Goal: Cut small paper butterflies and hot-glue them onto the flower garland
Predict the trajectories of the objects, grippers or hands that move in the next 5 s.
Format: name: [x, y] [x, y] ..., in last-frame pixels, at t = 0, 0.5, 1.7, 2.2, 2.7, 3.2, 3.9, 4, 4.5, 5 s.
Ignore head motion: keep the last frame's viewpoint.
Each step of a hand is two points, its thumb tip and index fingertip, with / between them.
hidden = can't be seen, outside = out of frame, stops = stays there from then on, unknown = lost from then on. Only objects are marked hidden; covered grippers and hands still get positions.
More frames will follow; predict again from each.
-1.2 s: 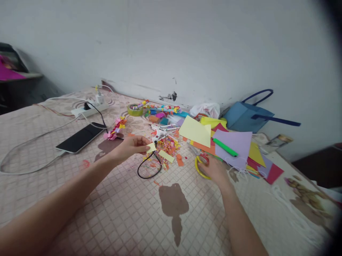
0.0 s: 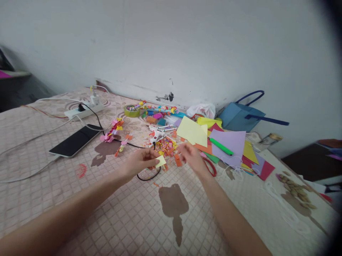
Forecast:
small pale yellow paper piece: [161, 161] [165, 169] [167, 170] [166, 168] [165, 167] [165, 168] stops
left hand: [163, 162]/[160, 160] [166, 172]/[163, 171] [162, 173]/[170, 169] [166, 169]/[164, 170] [167, 171]/[164, 169] [169, 171]/[164, 175] [169, 173]/[165, 178] stops
right hand: [181, 146]/[180, 149] [167, 167]/[168, 174] [168, 165]/[171, 169] [168, 167]/[169, 171] [167, 167]/[169, 172] [171, 164]/[170, 173] [170, 164]/[170, 174] [169, 165]/[169, 174] [168, 166]/[169, 175] [167, 168]/[168, 175]

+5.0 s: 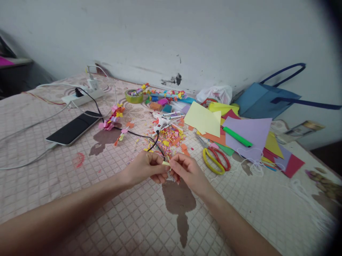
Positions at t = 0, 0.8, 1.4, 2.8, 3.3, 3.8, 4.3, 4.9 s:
left hand: [174, 168]/[166, 173] [173, 170]/[166, 174] [169, 162]/[164, 168] [168, 157]/[164, 163] [166, 157]/[167, 155] [164, 162]/[168, 164] [171, 165]/[167, 165] [169, 162]/[164, 156]
right hand: [170, 161]/[172, 169] [170, 161]/[173, 171] [166, 165]/[170, 173] [173, 165]/[172, 161] [169, 163]/[172, 164] [173, 159]/[174, 163] [172, 159]/[173, 164] [173, 157]/[171, 165]

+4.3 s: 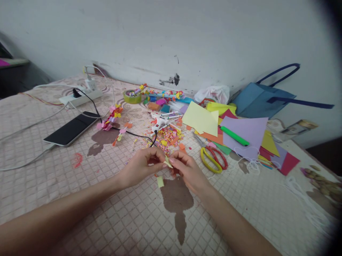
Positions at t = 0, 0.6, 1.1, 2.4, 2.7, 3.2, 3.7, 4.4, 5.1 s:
left hand: [168, 164]/[165, 164] [167, 161]/[162, 155] [168, 163]/[163, 158] [167, 161]/[163, 164] [168, 163]/[163, 166] [168, 161]/[161, 168] [165, 156]/[161, 165] [167, 162]/[161, 167] [166, 159]/[161, 165]

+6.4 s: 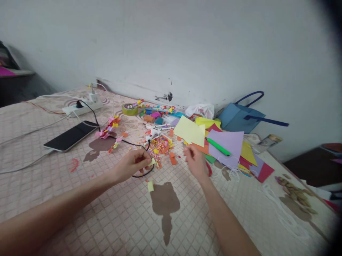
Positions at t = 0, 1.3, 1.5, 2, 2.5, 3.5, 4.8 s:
red and yellow scissors: [207, 167] [192, 161] [191, 161] [167, 155] stops
small pale yellow paper piece: [153, 161] [153, 158] [156, 165] [138, 156] [135, 155] [138, 160] [137, 160]
white hot glue gun: [153, 132] [153, 132] [153, 132] [149, 130] [156, 122] [139, 116] [136, 120]
left hand: [154, 161]/[149, 165] [155, 156]/[151, 159] [158, 164]/[154, 166] [140, 155]/[136, 159] [136, 154]/[133, 158] [137, 158]/[136, 162] [136, 159]/[135, 163]
right hand: [185, 150]/[183, 155] [194, 161]/[199, 163] [193, 155]/[198, 157] [145, 132]/[151, 135] [157, 121]/[159, 121] [140, 123]/[144, 123] [138, 124]/[141, 126]

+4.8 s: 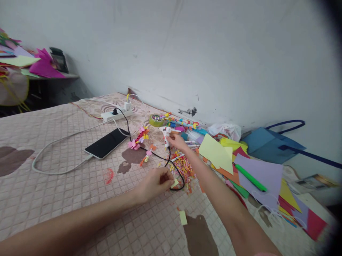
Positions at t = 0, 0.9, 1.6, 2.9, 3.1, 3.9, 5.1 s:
red and yellow scissors: [235, 192] [243, 198] [242, 198] [225, 216] [223, 216] stops
small pale yellow paper piece: [174, 183] [200, 185] [200, 198] [194, 170] stops
left hand: [174, 182]/[172, 186] [204, 185]/[196, 187] [203, 197]/[198, 200] [196, 171]/[192, 176] stops
right hand: [166, 137]/[168, 140] [225, 194]/[235, 196] [206, 196]/[208, 194] [200, 211]/[202, 218] stops

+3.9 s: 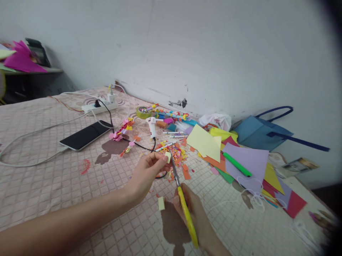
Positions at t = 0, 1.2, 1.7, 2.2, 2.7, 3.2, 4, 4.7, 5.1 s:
red and yellow scissors: [181, 195] [182, 195] [183, 195] [183, 196] [186, 194] [196, 191] [188, 194] [190, 192] [207, 187]
small pale yellow paper piece: [168, 157] [168, 157] [169, 156] [168, 156] [170, 157] [177, 171] [170, 157] [170, 158] [181, 182]
left hand: [168, 158]/[167, 162] [169, 157]/[167, 162] [168, 156]/[166, 161] [168, 155]/[167, 160] [170, 157]/[167, 161] [179, 170]/[175, 176] [170, 156]/[168, 160] [171, 159]/[168, 162] [184, 181]/[178, 188]
right hand: [171, 194]/[179, 202] [172, 196]/[179, 204] [172, 197]/[179, 203] [172, 198]/[179, 204] [180, 195]/[179, 203] [187, 188]/[183, 197] [177, 195]/[183, 204] [179, 193]/[184, 202] [182, 187]/[186, 185]

